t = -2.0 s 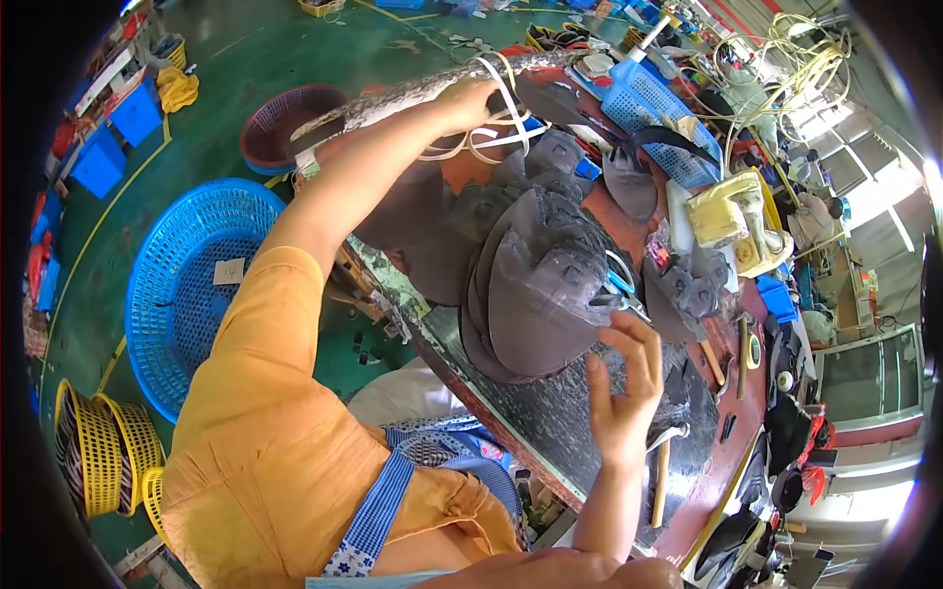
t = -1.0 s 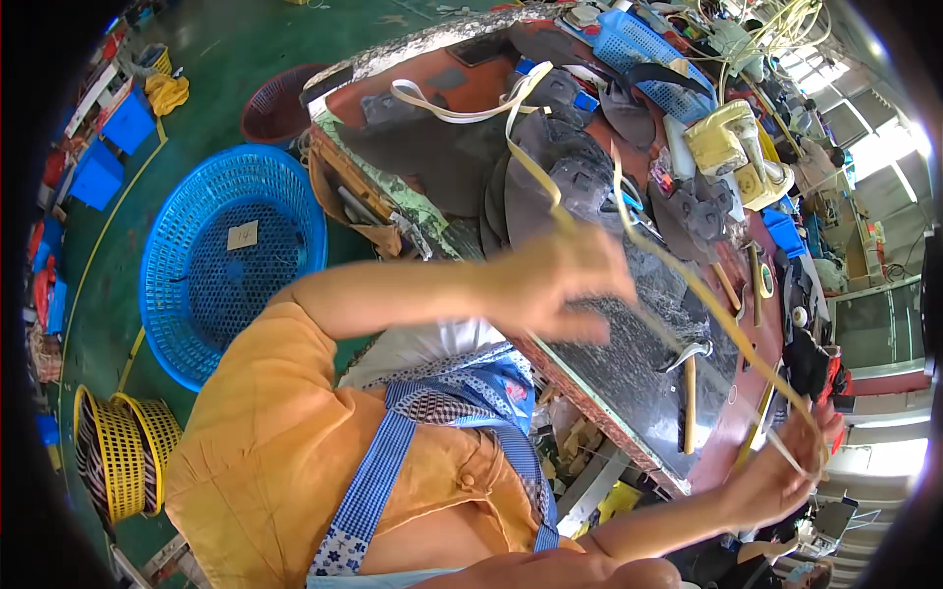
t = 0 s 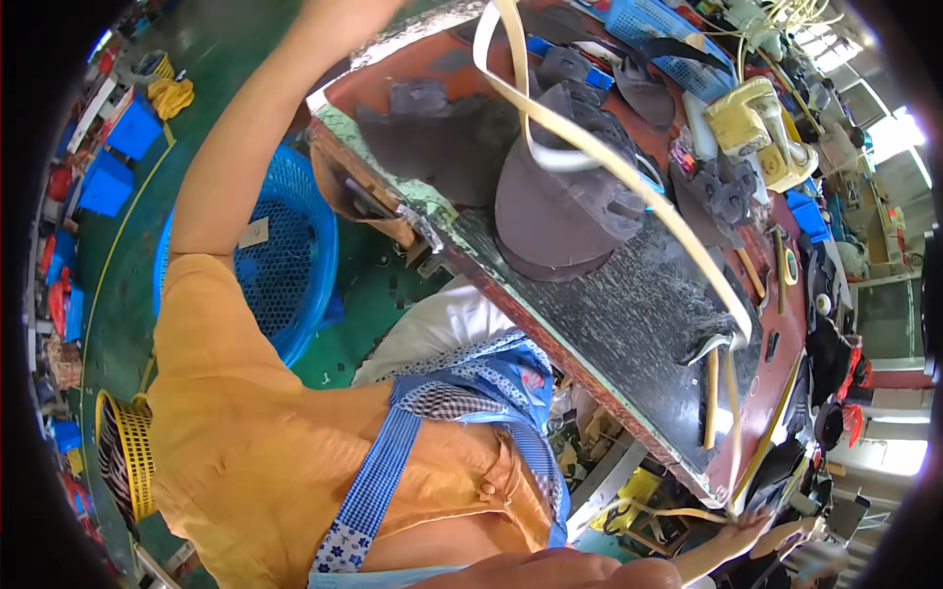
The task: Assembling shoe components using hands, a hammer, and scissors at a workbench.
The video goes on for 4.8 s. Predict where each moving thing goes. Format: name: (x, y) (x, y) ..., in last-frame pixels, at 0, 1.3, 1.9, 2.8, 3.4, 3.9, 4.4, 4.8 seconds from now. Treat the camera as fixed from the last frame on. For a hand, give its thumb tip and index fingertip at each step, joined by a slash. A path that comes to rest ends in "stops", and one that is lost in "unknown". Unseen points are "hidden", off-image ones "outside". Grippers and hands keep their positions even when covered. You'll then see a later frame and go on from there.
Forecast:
long white adhesive tape strip with tan backing: (648, 199) (629, 233) (650, 262) (662, 318) (664, 340) (655, 313) (665, 255) (667, 253)
dark brown shoe upper piece: (563, 199) (585, 278) (591, 274) (409, 166) (417, 61) (475, 94) stops
dark brown shoe upper piece: hidden (600, 169) (600, 169) (600, 169) (600, 169) (607, 202) (626, 272) (621, 267)
left hand: outside (612, 234)/(629, 209) (597, 219)/(600, 215) (438, 112)/(438, 107) (429, 23)/(432, 13) (616, 166)/(621, 147) (634, 218)/(639, 206) (604, 218)/(599, 208)
right hand: (772, 511)/(765, 509) (638, 242)/(637, 234) (646, 264)/(670, 251) (690, 297)/(686, 311) (689, 301)/(680, 313) (672, 267)/(670, 269) (657, 243)/(672, 241) (659, 252)/(690, 253)

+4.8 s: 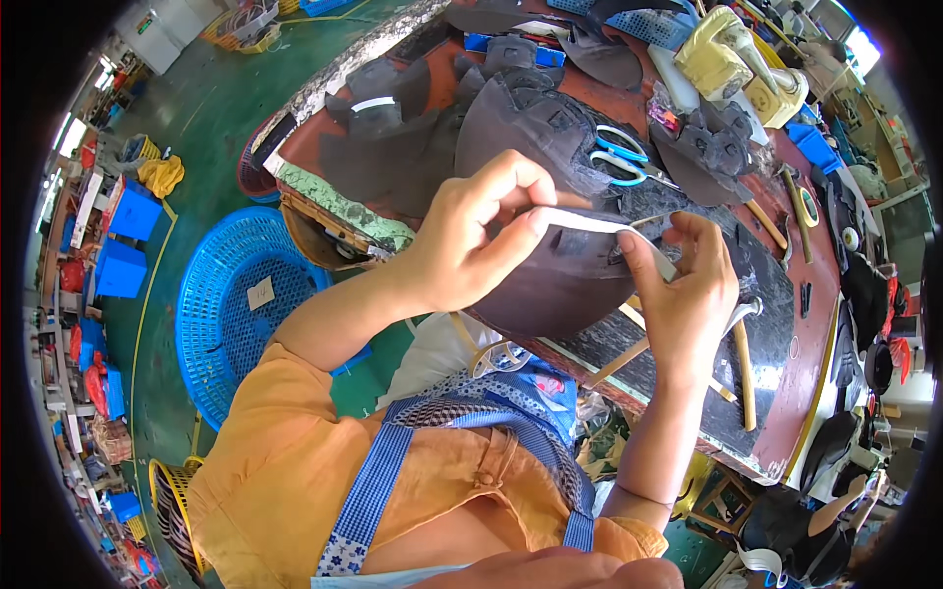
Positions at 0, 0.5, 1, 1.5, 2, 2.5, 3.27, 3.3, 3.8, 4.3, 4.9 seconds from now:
long white adhesive tape strip with tan backing: (634, 236) (677, 289) (656, 283) (659, 252) (644, 234) (671, 347) (639, 259) (638, 259) (645, 255) (672, 331) (640, 257)
dark brown shoe upper piece: (557, 277) (375, 142) (378, 130) (378, 130) (378, 130) hidden hidden hidden hidden hidden hidden
dark brown shoe upper piece: (530, 133) (530, 133) (561, 175) (568, 300) (567, 285) (411, 142) (392, 134) (392, 134) (392, 134) hidden hidden
dark brown shoe upper piece: hidden hidden hidden hidden (579, 166) (579, 166) (554, 300) (553, 301) (555, 297) (415, 131) (415, 131)
dark brown shoe upper piece: hidden hidden hidden hidden hidden hidden (563, 153) (563, 153) (563, 153) (563, 153) (557, 306)
left hand: (542, 219)/(535, 209) (380, 71)/(363, 51) (574, 122)/(582, 99) (605, 229)/(605, 204) (566, 209)/(550, 200) (437, 99)/(431, 61) (591, 232)/(596, 212) (588, 227)/(591, 211) (547, 243)/(538, 227) (482, 124)/(481, 81) (594, 236)/(602, 209)
right hand: (629, 236)/(668, 227) (688, 266)/(691, 282) (665, 247)/(668, 244) (631, 232)/(643, 226) (639, 237)/(679, 217) (690, 276)/(695, 292) (614, 231)/(623, 222) (614, 233)/(626, 222) (624, 245)/(664, 231) (695, 279)/(694, 291) (620, 244)/(629, 241)

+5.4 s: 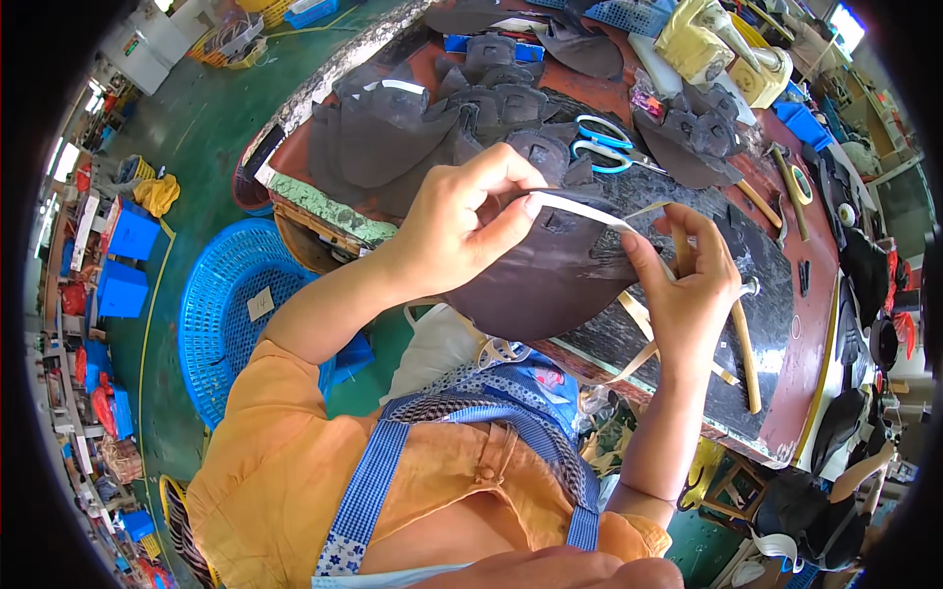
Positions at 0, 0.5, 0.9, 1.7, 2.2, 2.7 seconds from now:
long white adhesive tape strip with tan backing: (634, 228) (650, 233) (638, 317) (645, 242) (628, 226) (636, 313)
dark brown shoe upper piece: (542, 268) (489, 244) (364, 139) (364, 139) (364, 139) hidden
dark brown shoe upper piece: (545, 159) (545, 159) (524, 203) (542, 270) (562, 277) (398, 169)
left hand: (535, 204)/(532, 195) (468, 182)/(457, 164) (522, 151)/(526, 125) (540, 197)/(534, 191) (549, 248)/(529, 225) (451, 119)/(438, 73)
right hand: (625, 234)/(669, 214) (633, 240)/(644, 245) (622, 240)/(627, 249) (627, 241)/(662, 228) (608, 236)/(639, 226) (643, 233)/(646, 248)

